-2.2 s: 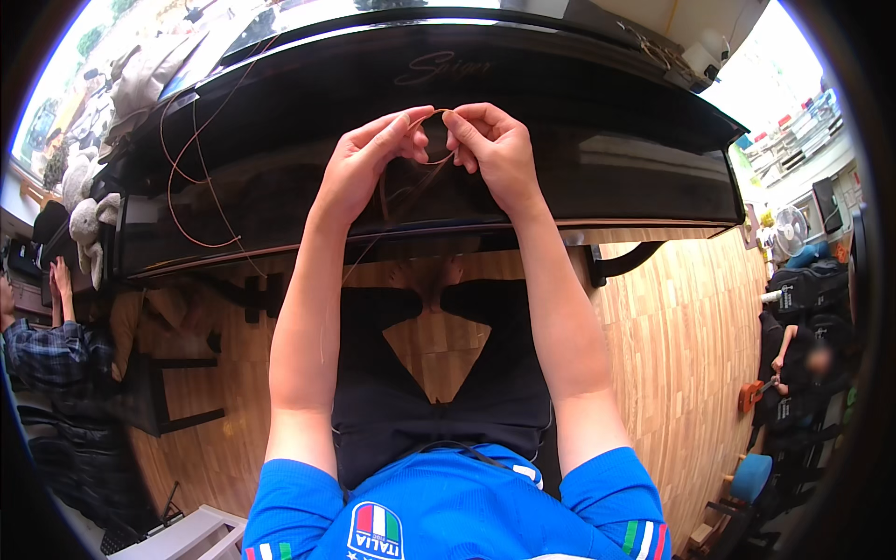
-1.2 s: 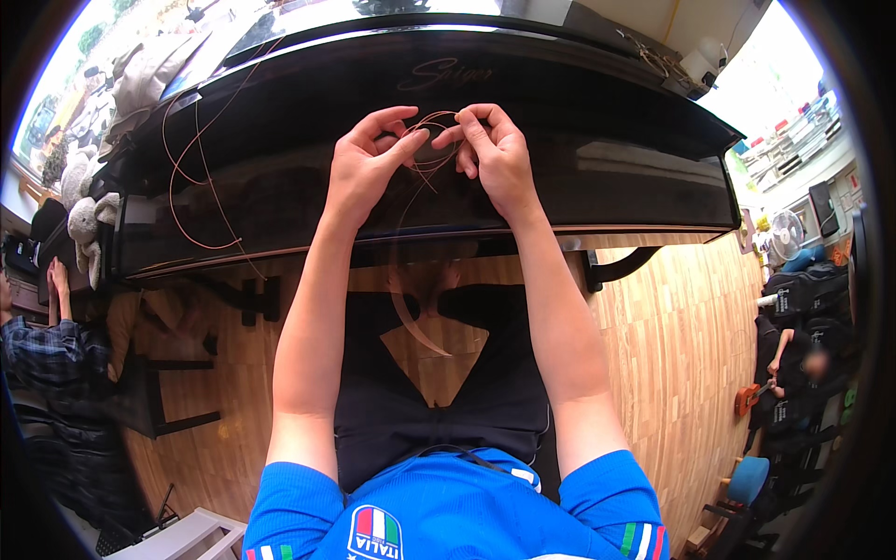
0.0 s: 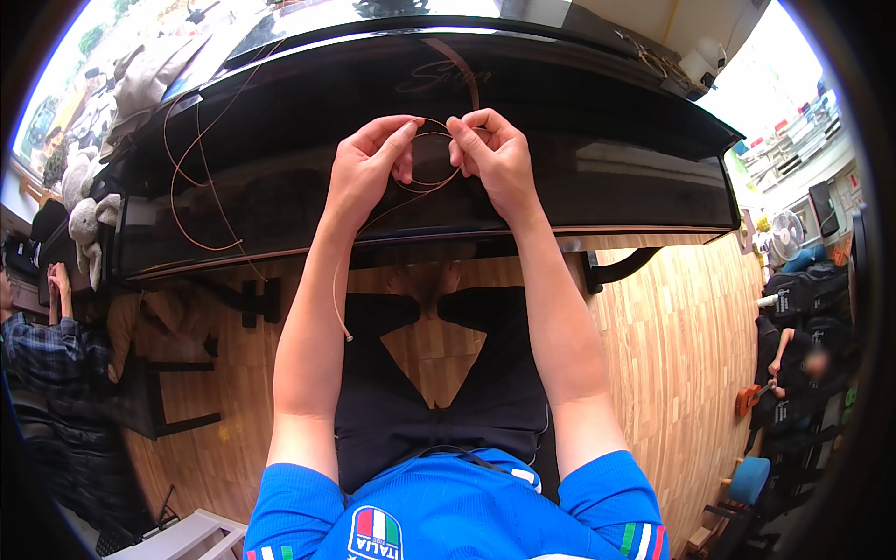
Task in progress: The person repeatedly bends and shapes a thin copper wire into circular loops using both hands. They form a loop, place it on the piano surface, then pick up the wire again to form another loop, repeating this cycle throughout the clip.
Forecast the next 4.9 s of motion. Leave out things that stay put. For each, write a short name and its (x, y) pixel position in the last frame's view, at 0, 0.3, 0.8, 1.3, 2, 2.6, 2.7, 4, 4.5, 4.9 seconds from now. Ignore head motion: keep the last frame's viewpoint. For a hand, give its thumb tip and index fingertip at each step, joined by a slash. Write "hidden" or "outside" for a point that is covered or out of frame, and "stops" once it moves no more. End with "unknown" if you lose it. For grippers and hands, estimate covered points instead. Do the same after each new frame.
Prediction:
thin copper wire: (434, 122) (435, 120) (443, 113) (450, 105) (437, 89) (504, 128) (527, 137) (451, 123) (454, 128) (457, 132)
left hand: (410, 128)/(419, 122) (391, 115)/(417, 115) (391, 118)/(409, 101) (399, 123)/(424, 126) (378, 110)/(403, 113) (409, 130)/(423, 136) (414, 135)/(426, 139) (423, 133)/(433, 130) (496, 469)/(512, 392) outside
right hand: (449, 128)/(449, 122) (441, 141)/(444, 132) (474, 115)/(472, 112) (493, 107)/(478, 121) (496, 107)/(481, 120) (614, 189)/(597, 185) (637, 226)/(619, 212) (473, 136)/(462, 141) (481, 141)/(470, 143) (484, 144)/(475, 147)

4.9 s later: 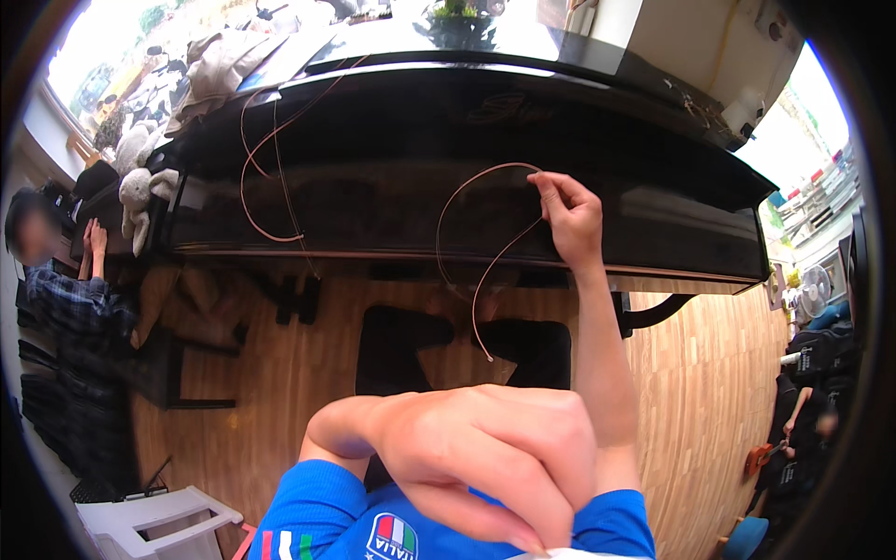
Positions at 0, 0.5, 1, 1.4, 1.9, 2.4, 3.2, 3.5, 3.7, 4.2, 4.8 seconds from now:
thin copper wire: (515, 165) (518, 165) (516, 165) (516, 164) (520, 164) (515, 163) (521, 164) (524, 164) (519, 160) (516, 161) (497, 171)
left hand: (526, 555)/(566, 544) outside/(642, 485) outside/(713, 499) outside/(718, 505) outside/(738, 495) outside/(752, 531) outside (512, 469)/(527, 479) (522, 550)/(552, 547) (552, 332)/(576, 303) (435, 194)/(449, 198)

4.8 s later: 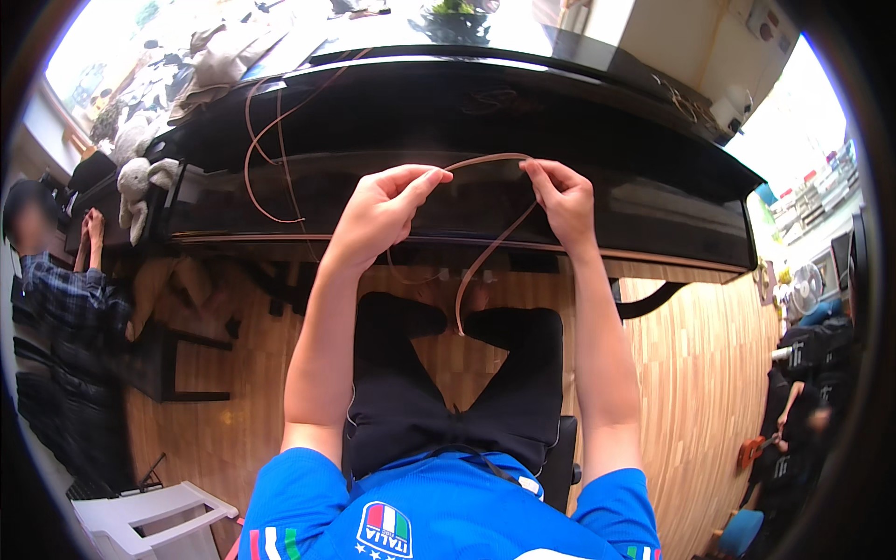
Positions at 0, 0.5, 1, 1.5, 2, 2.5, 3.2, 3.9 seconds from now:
thin copper wire: (493, 157) (311, 58) (296, 68) (393, 67) (335, 67) hidden hidden hidden
bunch of copper wires: (262, 140) (262, 140) (262, 140) (345, 101) (326, 101) (264, 75) (259, 8) (369, 144)
left hand: (435, 177)/(448, 181) (216, 150)/(237, 147) (264, 92)/(265, 96) (341, 90)/(295, 78) (318, 103)/(280, 71) (274, 65)/(264, 87) outside/(273, 4) (236, 245)/(238, 286)
right hand: (527, 169)/(520, 169) outside outside (382, 14)/(381, 15) (378, 18)/(382, 21) (379, 7)/(382, 4) outside/(241, 17) outside/(593, 52)

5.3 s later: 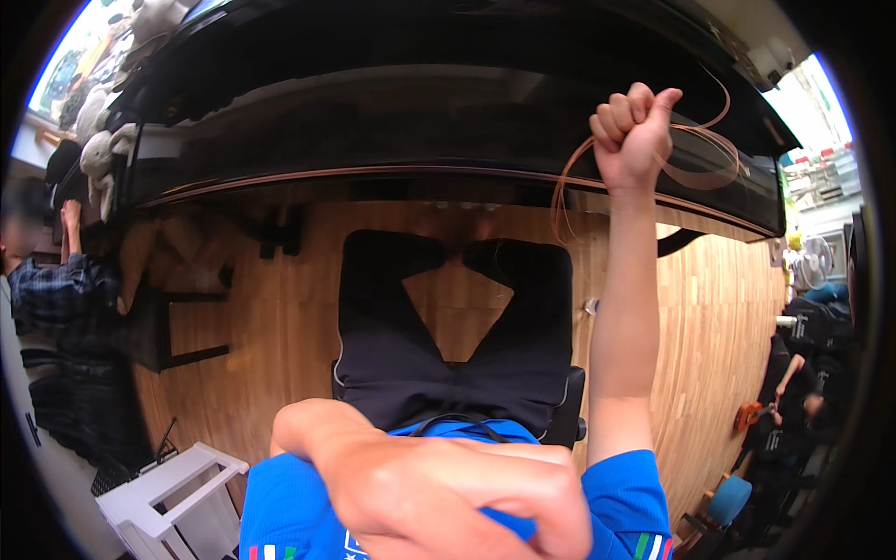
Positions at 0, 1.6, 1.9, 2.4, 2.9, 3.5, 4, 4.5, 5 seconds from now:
bunch of copper wires: (658, 133) (526, 69) (502, 70) (479, 90) (481, 110) (558, 98) (500, 82) (502, 93) (494, 76)
left hand: outside (453, 74)/(467, 99) (382, 76)/(379, 83) (302, 97)/(299, 102) (244, 170)/(246, 160) (571, 112)/(558, 86) (422, 51)/(390, 91) (414, 55)/(384, 90) (400, 43)/(371, 87)
right hand: (679, 92)/(638, 120) (667, 29)/(631, 49) (693, 67)/(659, 81) (702, 96)/(663, 109) (700, 90)/(657, 105) (665, 46)/(611, 72) (671, 76)/(631, 94) (687, 88)/(638, 102) (641, 75)/(620, 61)

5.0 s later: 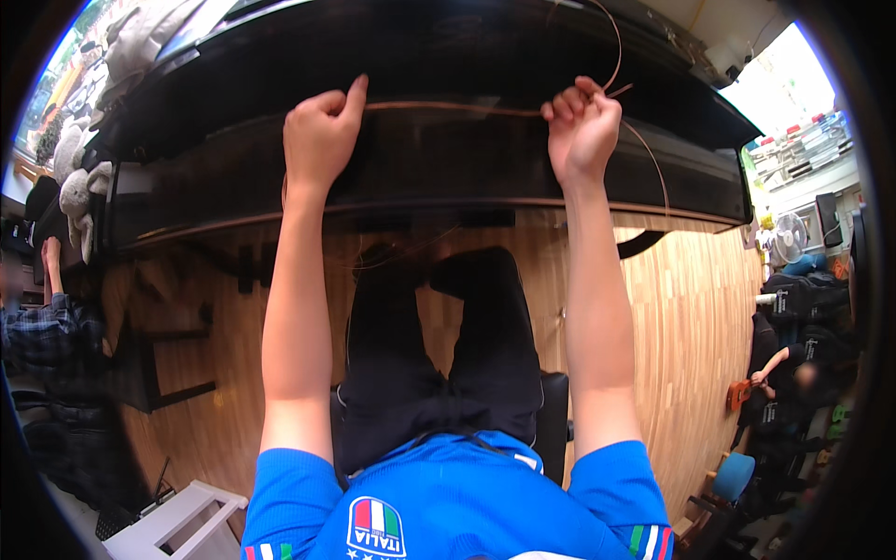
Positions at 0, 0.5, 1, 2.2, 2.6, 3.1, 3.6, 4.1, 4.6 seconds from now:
bunch of copper wires: (455, 108) (455, 112) (453, 112) (446, 102) (393, 93) (381, 110) (375, 113) (133, 97) (63, 122)
left hand: (364, 81)/(338, 127) (360, 79)/(339, 122) (356, 83)/(336, 124) (346, 76)/(339, 120) (350, 77)/(345, 117) (360, 91)/(353, 121) (326, 82)/(328, 124) (52, 211)/(75, 186) (50, 230)/(59, 197)
right hand: (596, 91)/(575, 79) (587, 66)/(580, 95) (600, 83)/(588, 111) (628, 98)/(575, 81) (559, 235)/(553, 213) (381, 151)/(396, 91) (446, 138)/(432, 155) outside unknown

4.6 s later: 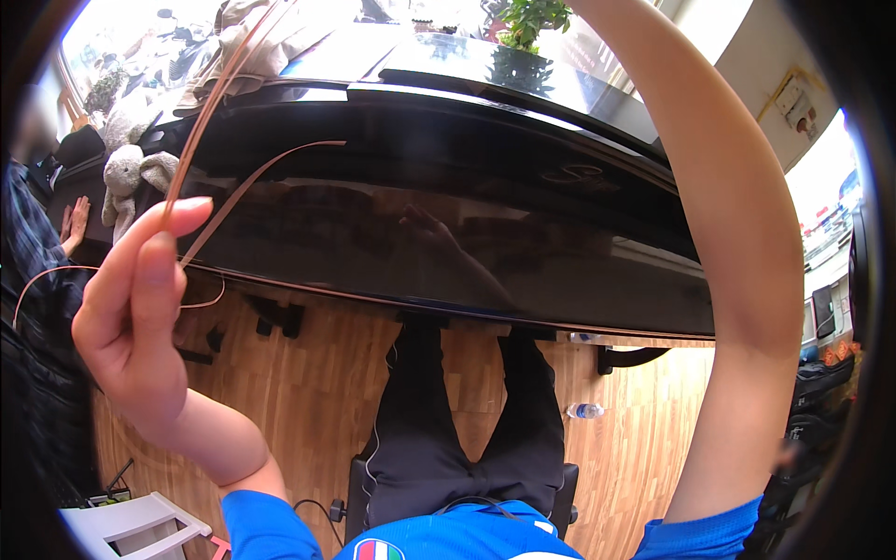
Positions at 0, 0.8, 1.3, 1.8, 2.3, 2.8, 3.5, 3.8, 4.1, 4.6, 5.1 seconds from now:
bunch of copper wires: (217, 95) (349, 79) (353, 85) (336, 88) (328, 107) (327, 108) (305, 102) (328, 114) (321, 119) (340, 124) (357, 163)
thin copper wire: hidden hidden hidden hidden hidden (376, 114) (629, 224) (741, 340) (749, 281) (738, 287) (654, 230)
left hand: (167, 235)/(187, 196) (333, 81)/(331, 81) (339, 91)/(332, 91) (345, 90)/(341, 88) (343, 89)/(341, 88) (339, 86)/(337, 84) (320, 85)/(325, 84) (334, 83)/(335, 76) (327, 86)/(334, 81) (364, 17)/(349, 5) (581, 268)/(583, 277)
right hand: outside (461, 34)/(461, 32) (459, 30)/(457, 34) (388, 51)/(396, 48) (365, 56)/(372, 55) (394, 32)/(387, 40) (823, 183)/(812, 159) (814, 295)/(811, 283) (768, 322)/(758, 316) (752, 330)/(735, 329) (714, 240)/(692, 243)

